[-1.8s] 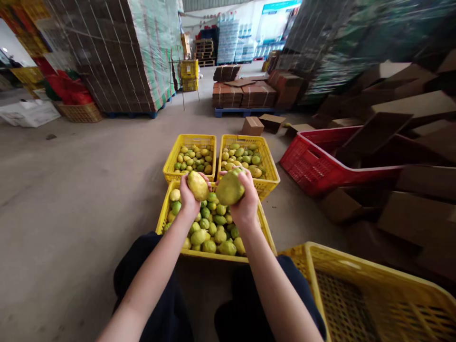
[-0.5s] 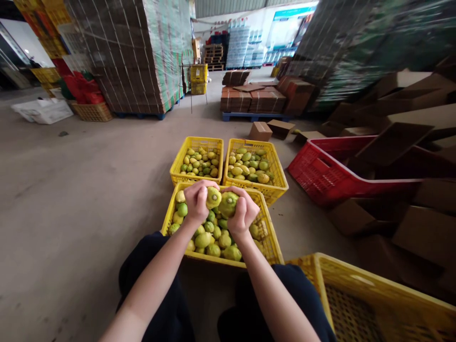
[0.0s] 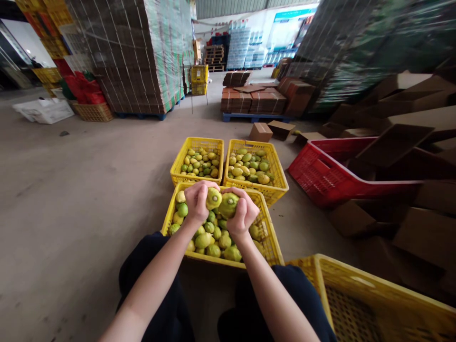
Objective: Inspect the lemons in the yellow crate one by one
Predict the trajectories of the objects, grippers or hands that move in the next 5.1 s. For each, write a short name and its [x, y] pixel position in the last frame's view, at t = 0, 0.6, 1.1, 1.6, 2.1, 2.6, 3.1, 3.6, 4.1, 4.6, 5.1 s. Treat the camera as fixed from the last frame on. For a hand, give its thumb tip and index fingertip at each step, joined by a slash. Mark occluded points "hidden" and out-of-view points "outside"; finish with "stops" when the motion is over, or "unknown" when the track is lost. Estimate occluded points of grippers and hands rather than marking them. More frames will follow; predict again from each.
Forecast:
yellow lemon: [213, 198] [213, 199] [216, 198] [216, 199] [210, 192] [207, 187] [203, 189] [205, 188] [209, 189] [207, 190] [203, 193]
left hand: [205, 184]/[220, 193] [206, 185]/[221, 193] [209, 188]/[221, 193] [209, 188]/[221, 192] [203, 178]/[216, 188] [199, 179]/[209, 178] [196, 183]/[203, 178] [201, 175]/[207, 177] [206, 173]/[214, 173] [204, 170]/[213, 176] [198, 181]/[205, 181]
right hand: [241, 199]/[223, 192] [241, 200]/[223, 192] [240, 199]/[223, 192] [240, 198]/[223, 192] [241, 193]/[224, 191] [239, 187]/[233, 184] [240, 194]/[235, 187] [237, 188]/[231, 187] [240, 186]/[232, 186] [237, 185]/[230, 184] [236, 188]/[232, 188]

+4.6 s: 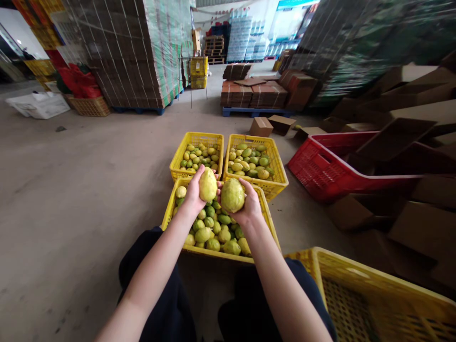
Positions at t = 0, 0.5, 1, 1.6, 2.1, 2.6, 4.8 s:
yellow lemon: [207, 185] [204, 189] [202, 188] [196, 183] [202, 179] [214, 180] [210, 186]
large yellow-green lemon: [232, 195] [231, 193] [227, 194] [228, 192] [229, 186] [237, 182] [232, 189]
left hand: [204, 165]/[213, 171] [198, 176]/[206, 176] [193, 178]/[201, 176] [188, 174]/[194, 171] [193, 165]/[199, 167] [231, 184]/[221, 171] [208, 168]/[217, 172]
right hand: [238, 179]/[231, 179] [236, 183]/[232, 183] [232, 184]/[226, 184] [233, 183]/[227, 184] [222, 180]/[226, 179] [223, 186]/[238, 173] [237, 172]/[234, 183]

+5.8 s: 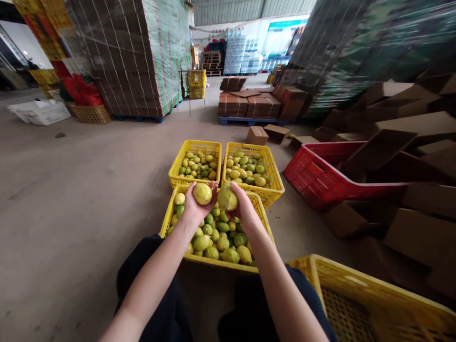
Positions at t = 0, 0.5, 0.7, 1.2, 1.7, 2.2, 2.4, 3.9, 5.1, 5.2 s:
yellow lemon: [202, 194] [203, 181] [204, 175] [216, 183] [203, 183] [207, 186] stops
large yellow-green lemon: [228, 198] [240, 190] [250, 185] [240, 185] [240, 190] [233, 193] stops
left hand: [198, 182]/[208, 181] [195, 174]/[200, 173] [215, 180]/[199, 167] [229, 194]/[218, 176] [195, 169]/[212, 174] [202, 172]/[213, 175] [202, 169]/[212, 172] [201, 175]/[213, 171] [200, 178]/[208, 173] [199, 180]/[208, 176]
right hand: [229, 181]/[225, 188] [238, 181]/[238, 182] [233, 185]/[256, 177] [227, 190]/[248, 177] [244, 178]/[234, 183] [236, 181]/[228, 185] [238, 180]/[231, 184] [241, 187]/[233, 184] stops

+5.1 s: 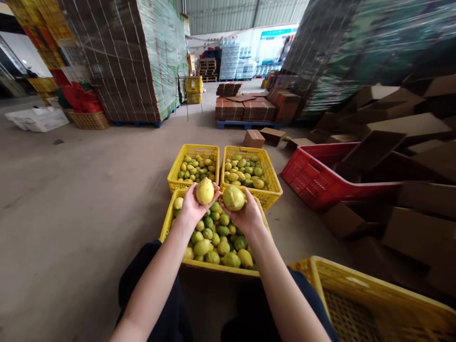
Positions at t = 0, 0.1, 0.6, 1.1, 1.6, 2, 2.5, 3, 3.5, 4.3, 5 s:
yellow lemon: [205, 191] [206, 191] [209, 191] [209, 181] [210, 183] [210, 183] [207, 189] [209, 192] [205, 190] [201, 192] [206, 188]
left hand: [198, 183]/[207, 177] [198, 184]/[207, 180] [205, 179]/[205, 179] [221, 188]/[206, 173] [222, 190]/[209, 174] [222, 190]/[209, 174] [205, 178]/[208, 177] [205, 179]/[218, 174] [202, 178]/[211, 172] [198, 179]/[203, 178] [201, 181]/[211, 170]
right hand: [242, 189]/[230, 186] [239, 189]/[230, 187] [231, 189]/[235, 186] [224, 198]/[239, 183] [226, 198]/[239, 182] [224, 197]/[239, 182] [239, 185]/[236, 186] [239, 188]/[233, 189] [240, 188]/[236, 188] [238, 188]/[233, 188] [247, 187]/[235, 181]

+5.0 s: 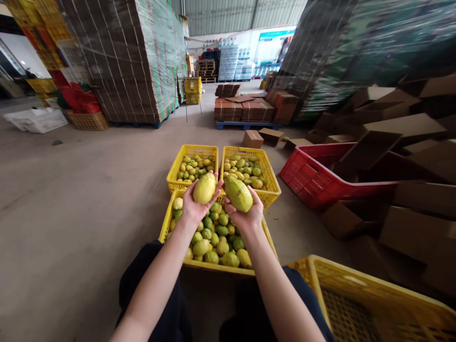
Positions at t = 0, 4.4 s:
left hand: [199, 181]/[209, 171] [184, 227]/[181, 224]
right hand: [245, 187]/[233, 180] [234, 191]/[229, 193]

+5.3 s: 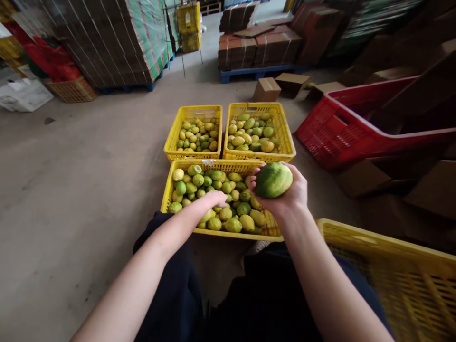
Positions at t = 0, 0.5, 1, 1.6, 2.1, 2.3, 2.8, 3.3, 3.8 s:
large dark green lemon with a pale patch: [273, 180] [273, 178] [276, 175] [253, 170] [227, 174] [225, 176] [227, 177] stops
small light green lemon: hidden hidden [238, 168] [209, 171] [199, 173] [200, 175] stops
right hand: [279, 161]/[266, 163] [279, 160]/[271, 160] [284, 157]/[276, 156] [268, 150]/[251, 153] [242, 159]/[221, 156] [242, 166]/[218, 162] stops

